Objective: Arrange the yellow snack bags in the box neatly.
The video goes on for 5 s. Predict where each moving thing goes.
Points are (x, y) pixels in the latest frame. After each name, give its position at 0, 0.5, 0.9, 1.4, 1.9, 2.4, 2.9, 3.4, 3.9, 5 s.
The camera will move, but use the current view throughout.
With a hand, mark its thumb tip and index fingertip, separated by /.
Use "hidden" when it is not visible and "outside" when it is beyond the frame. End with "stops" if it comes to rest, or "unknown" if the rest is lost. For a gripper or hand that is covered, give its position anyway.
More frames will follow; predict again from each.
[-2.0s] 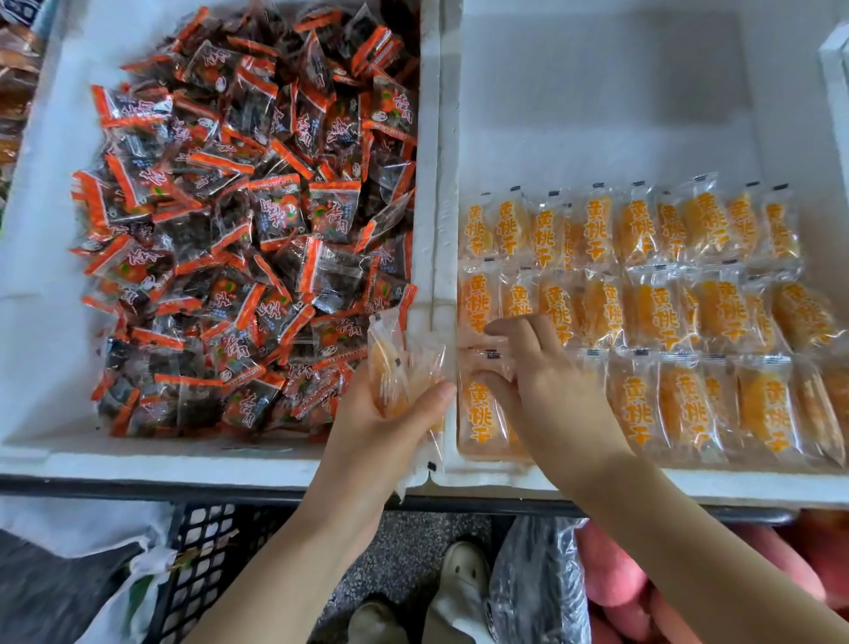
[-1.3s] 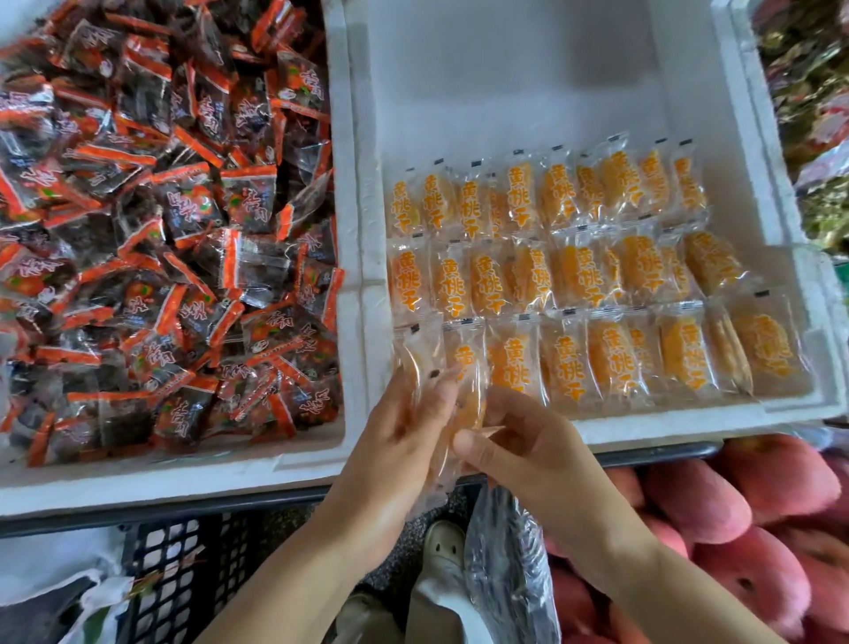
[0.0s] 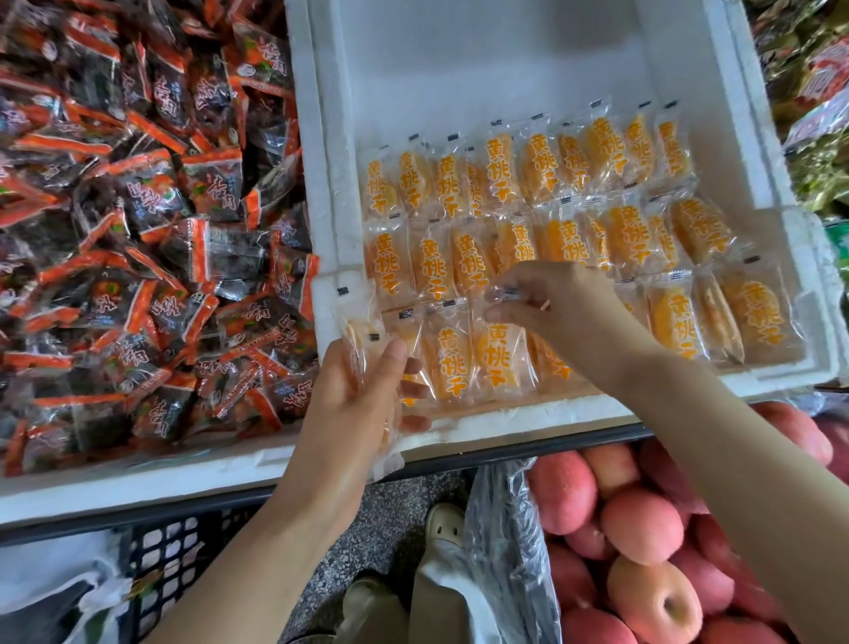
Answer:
yellow snack bag: (500, 348) (500, 351) (499, 354) (521, 342) (521, 342) hidden hidden hidden hidden hidden
yellow snack bag: (377, 365) (398, 364) (415, 362) (476, 377) (573, 344) (690, 319) (654, 330) (645, 324) (645, 324) hidden
yellow snack bag: (357, 343) (379, 348) (396, 354) (428, 321) (454, 325) (554, 317) (583, 339) (558, 347) (558, 347) hidden
left hand: (403, 347)/(406, 332) (426, 358)/(430, 341) (448, 357)/(449, 349) (467, 299)/(460, 333) (502, 312)/(486, 332) (587, 342)/(565, 308) (564, 350)/(597, 268) (570, 297)/(517, 275) (550, 379)/(542, 300) (381, 372)/(378, 353)
right hand: (484, 308)/(485, 293) (487, 307)/(487, 275) (499, 371)/(486, 320) (479, 390)/(473, 361) (571, 362)/(569, 342) (662, 324)/(675, 299) (659, 334)/(662, 298) (656, 347)/(666, 313) (672, 349)/(661, 316) (516, 305)/(497, 291)

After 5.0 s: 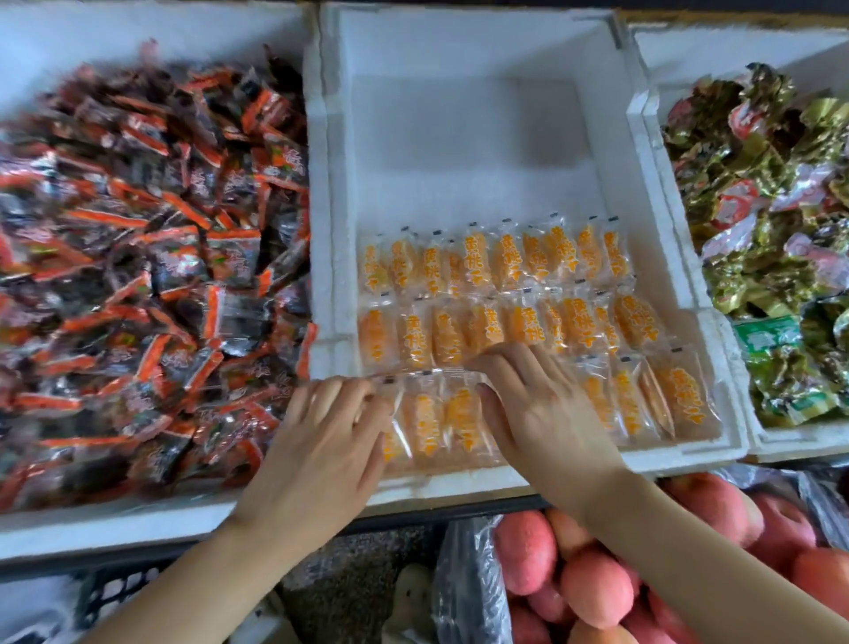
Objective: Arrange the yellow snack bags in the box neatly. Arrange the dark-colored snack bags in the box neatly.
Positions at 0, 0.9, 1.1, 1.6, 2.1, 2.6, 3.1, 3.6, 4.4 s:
pile of dark snack bags with orange edges: (159, 285) (254, 280) (256, 276) (252, 223) (233, 202) (196, 250) (187, 225) (167, 184) (122, 171)
left hand: (362, 433)/(361, 415) (96, 434)/(82, 320) (116, 377)/(91, 285) (136, 294)/(111, 200) (143, 261)/(124, 176) (102, 458)/(130, 393) (141, 359)/(149, 276) (152, 269)/(151, 194) (153, 236)/(153, 168)
right hand: (478, 382)/(464, 368) (159, 409)/(102, 314) (188, 380)/(138, 288) (218, 275)/(181, 204) (204, 241)/(146, 162) (224, 459)/(144, 399) (210, 374)/(172, 288) (249, 276)/(170, 196) (228, 266)/(167, 174)

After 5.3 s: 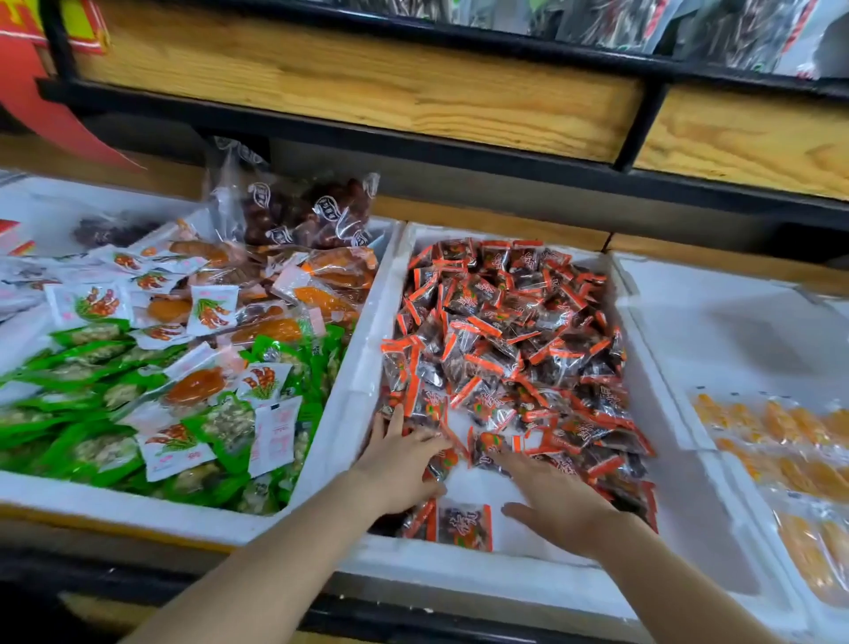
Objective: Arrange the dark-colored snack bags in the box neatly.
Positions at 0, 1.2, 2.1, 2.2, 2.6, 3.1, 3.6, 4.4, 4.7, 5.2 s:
handful of dark snack bags: hidden (431, 392) (425, 393) (422, 393) (428, 403) (325, 394) (338, 394) (345, 399) stops
left hand: (447, 485)/(455, 434) (438, 396)/(435, 396) (437, 386)/(418, 362) (435, 387)/(417, 365) (447, 385)/(446, 396) (347, 401)/(330, 364) (358, 399)/(333, 366) (367, 410)/(337, 379) stops
right hand: (499, 496)/(487, 436) (489, 415)/(499, 410) (431, 468)/(455, 440) (443, 444)/(464, 430) (456, 442)/(463, 410) (395, 451)/(417, 436) (396, 434)/(414, 441) (386, 503)/(403, 479) (402, 517)/(366, 485) (385, 499)/(384, 486)

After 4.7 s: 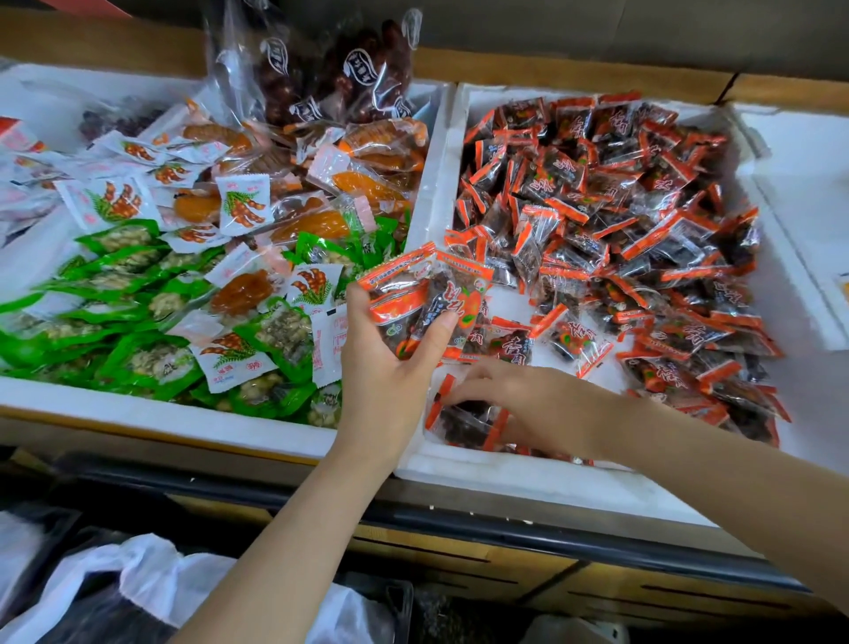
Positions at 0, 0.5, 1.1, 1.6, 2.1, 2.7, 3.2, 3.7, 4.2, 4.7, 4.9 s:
handful of dark snack bags: (422, 295) (422, 297) (424, 299) (426, 293) (429, 299) (434, 301) (434, 302) (438, 304) (441, 302) (542, 248) (555, 258)
dark snack bag with orange edges: (464, 418) (466, 411) (533, 401) (461, 423) stops
dark snack bag with orange edges: hidden hidden (565, 437) (565, 437) (565, 437) (565, 437) (570, 383) (508, 427) (516, 432) stops
left hand: (452, 310)/(414, 273) (457, 312)/(416, 274) (460, 314)/(422, 284) (458, 312)/(421, 280) (460, 313)/(425, 283) (465, 318)/(431, 289) (467, 319)/(432, 292) (468, 319)/(432, 288) (467, 320)/(439, 289) (568, 263)/(529, 221) (579, 268)/(542, 230)
right hand: (485, 425)/(442, 393) (463, 407)/(458, 393) (530, 399)/(533, 385) (454, 363)/(456, 330) (464, 378)/(451, 341) (510, 364)/(501, 336) (551, 403)/(559, 386) (517, 439)/(470, 382) (518, 409)/(515, 392) (564, 368)/(559, 324) (552, 367)/(566, 327)

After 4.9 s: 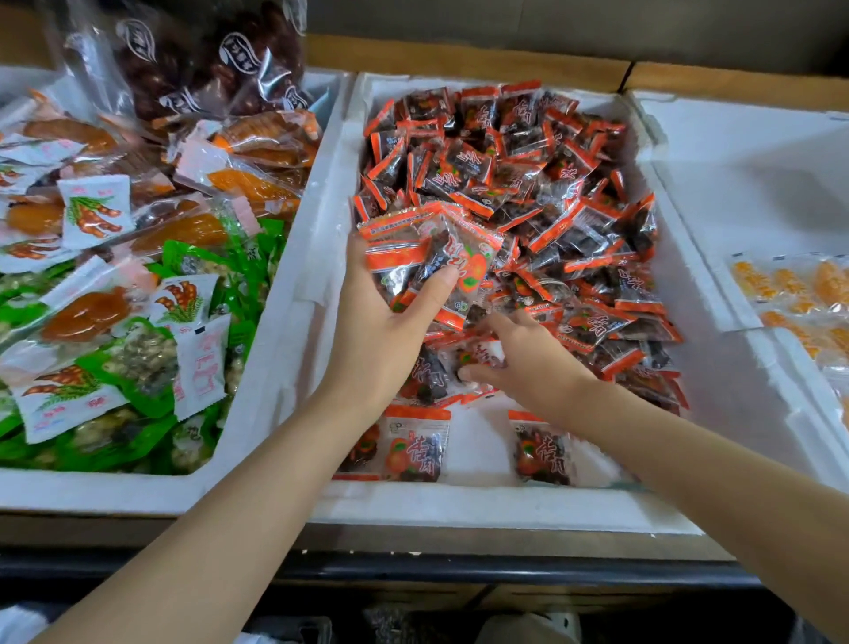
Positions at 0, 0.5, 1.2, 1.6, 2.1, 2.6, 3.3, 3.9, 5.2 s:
handful of dark snack bags: (428, 256) (427, 276) (457, 321) (439, 322) (463, 344) (454, 294) (430, 300) (444, 305) (527, 325)
dark snack bag with orange edges: (540, 449) (543, 453) (477, 449) stops
dark snack bag with orange edges: (468, 259) (466, 280) (515, 326) (570, 402) (536, 453) stops
dark snack bag with orange edges: hidden hidden hidden hidden (489, 312) (547, 299) (511, 372) (518, 384) (518, 384)
left hand: (452, 266)/(414, 226) (452, 287)/(417, 249) (503, 348)/(483, 305) (478, 316)/(466, 301) (508, 341)/(505, 312) (481, 266)/(482, 258) (433, 250)/(430, 268) (445, 271)/(449, 279) (542, 312)/(543, 308)
right hand: (457, 371)/(474, 326) (526, 453)/(531, 425) (524, 351)/(514, 329) (558, 365)/(565, 370) (514, 343)/(510, 326) (559, 283)/(548, 299) (477, 373)/(453, 317) (494, 339)/(484, 315) (599, 337)/(585, 278)

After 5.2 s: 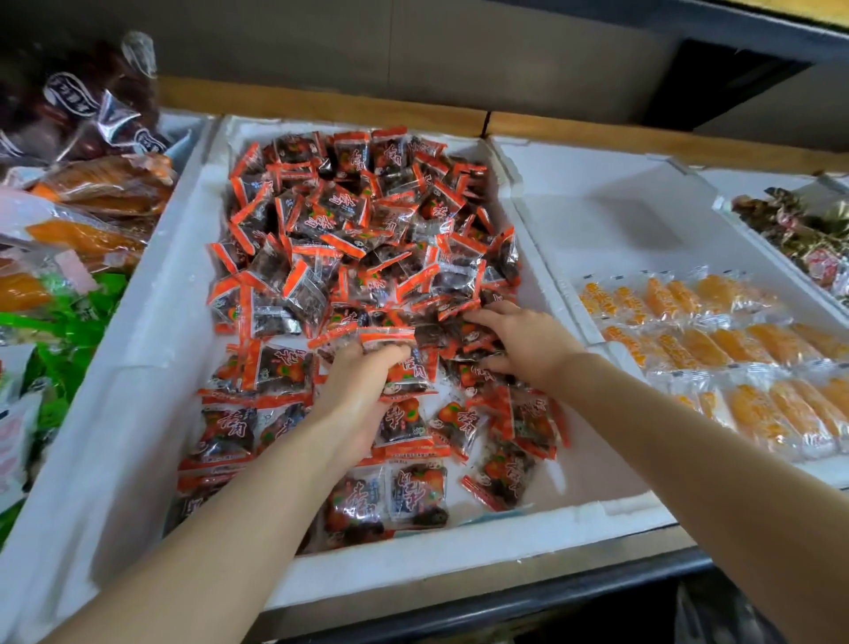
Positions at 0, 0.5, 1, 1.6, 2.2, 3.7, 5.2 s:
pile of dark snack bags with orange edges: (371, 252) (363, 246) (361, 234) (353, 245) stops
small bunch of dark snack bags: hidden hidden (438, 279) (426, 287) (426, 318) (430, 327) (411, 317)
dark snack bag with orange edges: (533, 421) (533, 421) (533, 421) (533, 421) (533, 421) (555, 465) (551, 470)
left hand: (411, 347)/(412, 343) (373, 333)/(450, 290) (421, 288)/(429, 269) (438, 253)/(454, 259) (452, 301)/(453, 302) (444, 332)/(444, 310) (429, 325)/(426, 305)
right hand: (476, 363)/(459, 308) (442, 362)/(443, 292) (450, 289)/(444, 256) (423, 330)/(445, 229) (437, 375)/(440, 325) (556, 418)/(533, 407) (506, 310)/(506, 325)

